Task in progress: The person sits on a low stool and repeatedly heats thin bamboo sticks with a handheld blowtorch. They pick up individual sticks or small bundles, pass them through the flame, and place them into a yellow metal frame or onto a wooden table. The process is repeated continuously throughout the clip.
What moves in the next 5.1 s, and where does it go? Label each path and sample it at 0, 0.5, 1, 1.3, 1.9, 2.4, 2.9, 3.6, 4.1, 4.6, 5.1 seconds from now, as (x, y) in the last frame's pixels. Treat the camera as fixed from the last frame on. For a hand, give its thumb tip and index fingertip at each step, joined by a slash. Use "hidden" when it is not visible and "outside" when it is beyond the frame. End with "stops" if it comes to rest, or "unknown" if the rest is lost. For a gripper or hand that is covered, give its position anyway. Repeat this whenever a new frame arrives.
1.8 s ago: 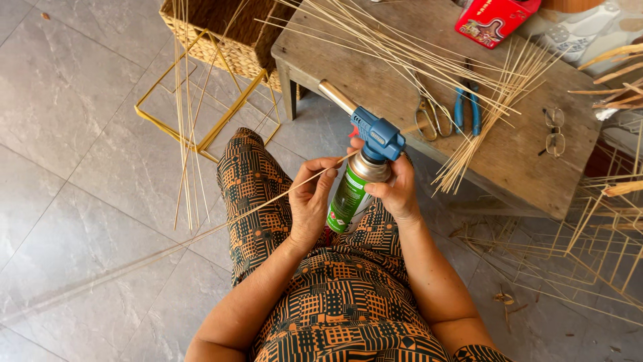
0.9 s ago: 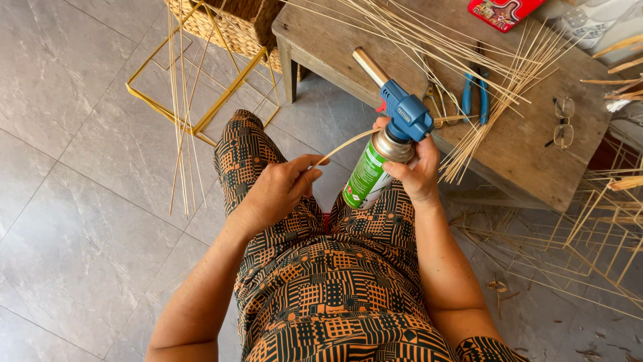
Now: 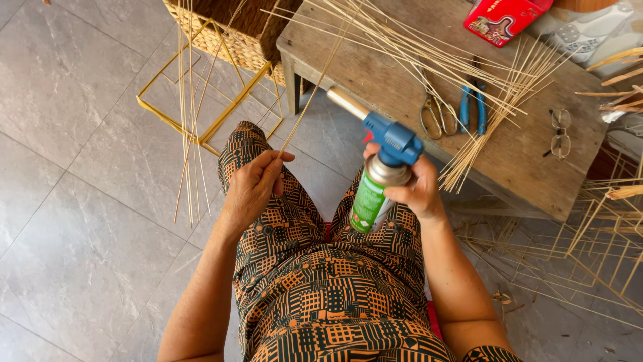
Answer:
blue blowtorch on green gas canister: (384, 172) (418, 142) (438, 119) (433, 128) (424, 137) (440, 181) (480, 204) (449, 180) (410, 179) stops
thin bamboo sticks: (320, 82) (343, 73) (350, 81) (348, 81) (353, 78) (350, 76) (417, 37) hidden hidden hidden hidden
left hand: (277, 160)/(290, 157) (283, 168)/(295, 165) (286, 173)/(298, 169) (285, 172)/(296, 167) (284, 172)/(295, 168) (291, 126)/(300, 117) (400, 30)/(412, 26) (246, 92)/(244, 83) (205, 112)/(194, 112) (200, 105)/(196, 111) (195, 102)/(198, 107)
right hand: (388, 190)/(381, 143) (421, 158)/(424, 106) (447, 133)/(454, 79) (438, 142)/(444, 90) (430, 154)/(432, 105) (445, 198)/(448, 149) (485, 222)/(487, 178) (455, 195)/(455, 154) (417, 196)/(417, 148) (413, 200)/(413, 151) (411, 199)/(411, 152)

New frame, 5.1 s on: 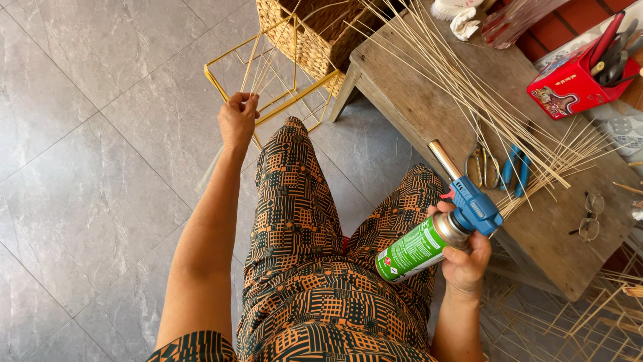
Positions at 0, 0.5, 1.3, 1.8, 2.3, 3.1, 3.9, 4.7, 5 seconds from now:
blue blowtorch on green gas canister: (445, 229) (443, 228) (451, 226) (462, 206) (460, 207) (525, 177) (502, 204) (492, 216) (467, 223)
pair of thin bamboo sticks: (247, 80) (251, 75) (393, 92) (430, 102) (430, 105) (430, 113) (419, 124) (422, 110) (425, 113)
left hand: (256, 91)/(256, 95) (252, 102)/(258, 102) (301, 167)/(311, 170) (303, 181)/(313, 183) (302, 183)/(311, 185) (298, 189)/(307, 190) (316, 175)/(320, 179) (311, 185)/(321, 189) (311, 187)/(322, 191)
right hand: (447, 247)/(457, 201) (446, 246)/(456, 198) (452, 248)/(466, 195) (462, 225)/(476, 173) (458, 227)/(470, 177) (531, 194)/(553, 148) (507, 223)/(521, 173) (496, 238)/(508, 183) (470, 246)/(478, 191)

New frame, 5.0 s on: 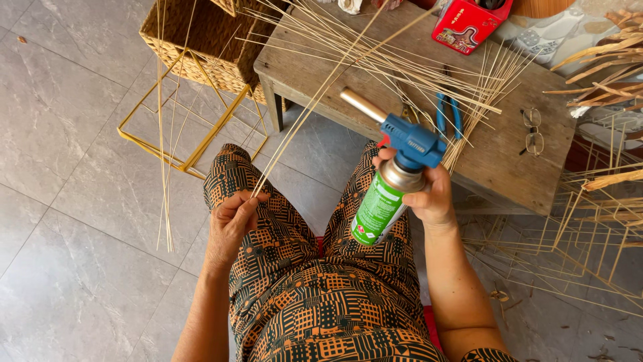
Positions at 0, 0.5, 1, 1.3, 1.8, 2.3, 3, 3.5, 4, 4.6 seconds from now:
blue blowtorch on green gas canister: (397, 178) (409, 140) (402, 147) (364, 199) (366, 197) (387, 175) (386, 176) (365, 176) (375, 173) (380, 172)
pair of thin bamboo sticks: (320, 93) (322, 96) (320, 96) (310, 88) (311, 86) (289, 77) (243, 109) (219, 129) (216, 111) (195, 108)
left hand: (254, 199)/(266, 198) (254, 200)/(266, 200) (254, 200)/(265, 200) (254, 190)/(267, 190) (266, 176)/(279, 177) (254, 175)/(271, 173) (280, 128)/(288, 120) (333, 155)/(339, 147) (274, 121)/(283, 114) (179, 104)/(187, 85)
right hand: (406, 198)/(397, 145) (420, 159)/(414, 101) (410, 166)/(404, 108) (375, 215)/(355, 175) (379, 215)/(358, 169) (398, 193)/(388, 140) (399, 192)/(392, 134) (373, 191)/(369, 143) (382, 187)/(380, 142) (387, 186)/(383, 142)

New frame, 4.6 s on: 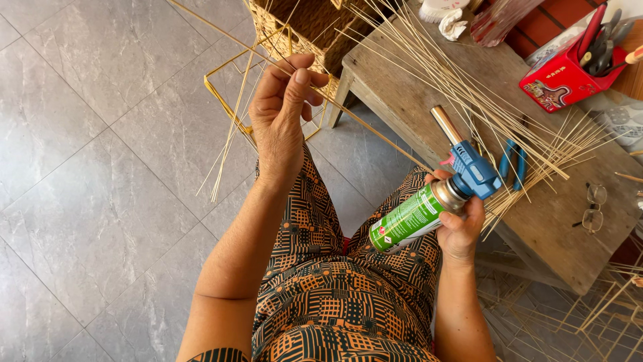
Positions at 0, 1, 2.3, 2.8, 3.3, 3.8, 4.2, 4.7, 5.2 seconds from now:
blue blowtorch on green gas canister: (440, 197) (442, 199) (487, 189) (468, 197) (443, 212) (481, 200) (518, 232) (542, 259) (517, 238)
pair of thin bamboo sticks: (301, 82) (332, 153) (429, 102) (425, 108) (426, 105) (418, 106) (402, 122) (470, 96) hidden
left hand: (302, 74)/(311, 59) (365, 166)/(365, 154) (322, 166)/(333, 172) (321, 169)/(332, 174) (325, 166)/(335, 172) (325, 160)/(332, 164) (369, 119)/(386, 114) (472, 86)/(494, 77) (386, 115)/(391, 99)
right hand: (444, 212)/(451, 170) (443, 214)/(458, 166) (490, 210)/(506, 157) (470, 216)/(483, 164) (445, 229)/(451, 180) (482, 218)/(499, 170) (522, 252)/(543, 207) (545, 280)/(560, 239) (520, 255)/(529, 218)

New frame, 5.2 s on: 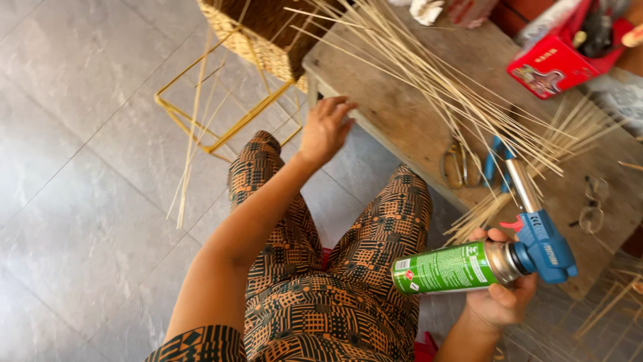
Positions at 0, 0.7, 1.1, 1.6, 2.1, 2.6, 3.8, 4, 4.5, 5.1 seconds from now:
blue blowtorch on green gas canister: (492, 262) (448, 225) (454, 219) (441, 231) (426, 247) (407, 250) (398, 235) (416, 224) (458, 207) (431, 226)
pair of thin bamboo sticks: (209, 104) (205, 108) (209, 107) (221, 87) (271, 78) (313, 104) (353, 123) (354, 120) (365, 126) (361, 127)
left hand: (352, 121)/(355, 103) (215, 107)/(204, 105) (212, 105)/(210, 111) (212, 128)/(213, 125) (224, 161)/(230, 155) (231, 202)/(241, 196) (247, 223)/(258, 217) (247, 224)/(257, 218) (247, 228)/(256, 222) (243, 228)/(252, 223)
right hand: (495, 284)/(506, 239) (444, 234)/(445, 194) (449, 231)/(440, 191) (442, 246)/(448, 200) (432, 270)/(442, 215) (412, 272)/(423, 207) (403, 257)/(411, 196) (417, 248)/(429, 187) (458, 230)/(477, 169) (437, 254)/(445, 185)

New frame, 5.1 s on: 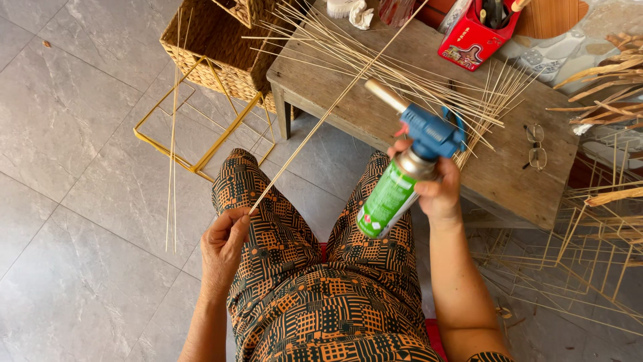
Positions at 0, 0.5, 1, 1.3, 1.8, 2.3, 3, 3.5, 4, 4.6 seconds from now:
blue blowtorch on green gas canister: (409, 167) (435, 138) (371, 206) (360, 212) (367, 208) (374, 200) (361, 191) (364, 187) (371, 185) (368, 205)
pair of thin bamboo sticks: (333, 107) (333, 106) (322, 97) (315, 91) (307, 88) (139, 89) (269, 172) (312, 185) (370, 116) (331, 96)
left hand: (246, 218)/(254, 212) (247, 217)/(254, 212) (251, 199)/(260, 193) (259, 184)/(267, 180) (256, 180)/(265, 175) (215, 125)/(214, 114) (310, 172)/(316, 166) (296, 196)/(287, 169) (301, 193)/(310, 189) (271, 187)/(282, 186)
right hand: (419, 186)/(412, 133) (442, 153)/(443, 103) (381, 224)/(365, 181) (374, 231)/(352, 187) (377, 225)/(361, 179) (387, 219)/(372, 164) (374, 208)/(361, 167) (376, 203)/(366, 160) (383, 199)/(372, 155) (379, 222)/(363, 177)

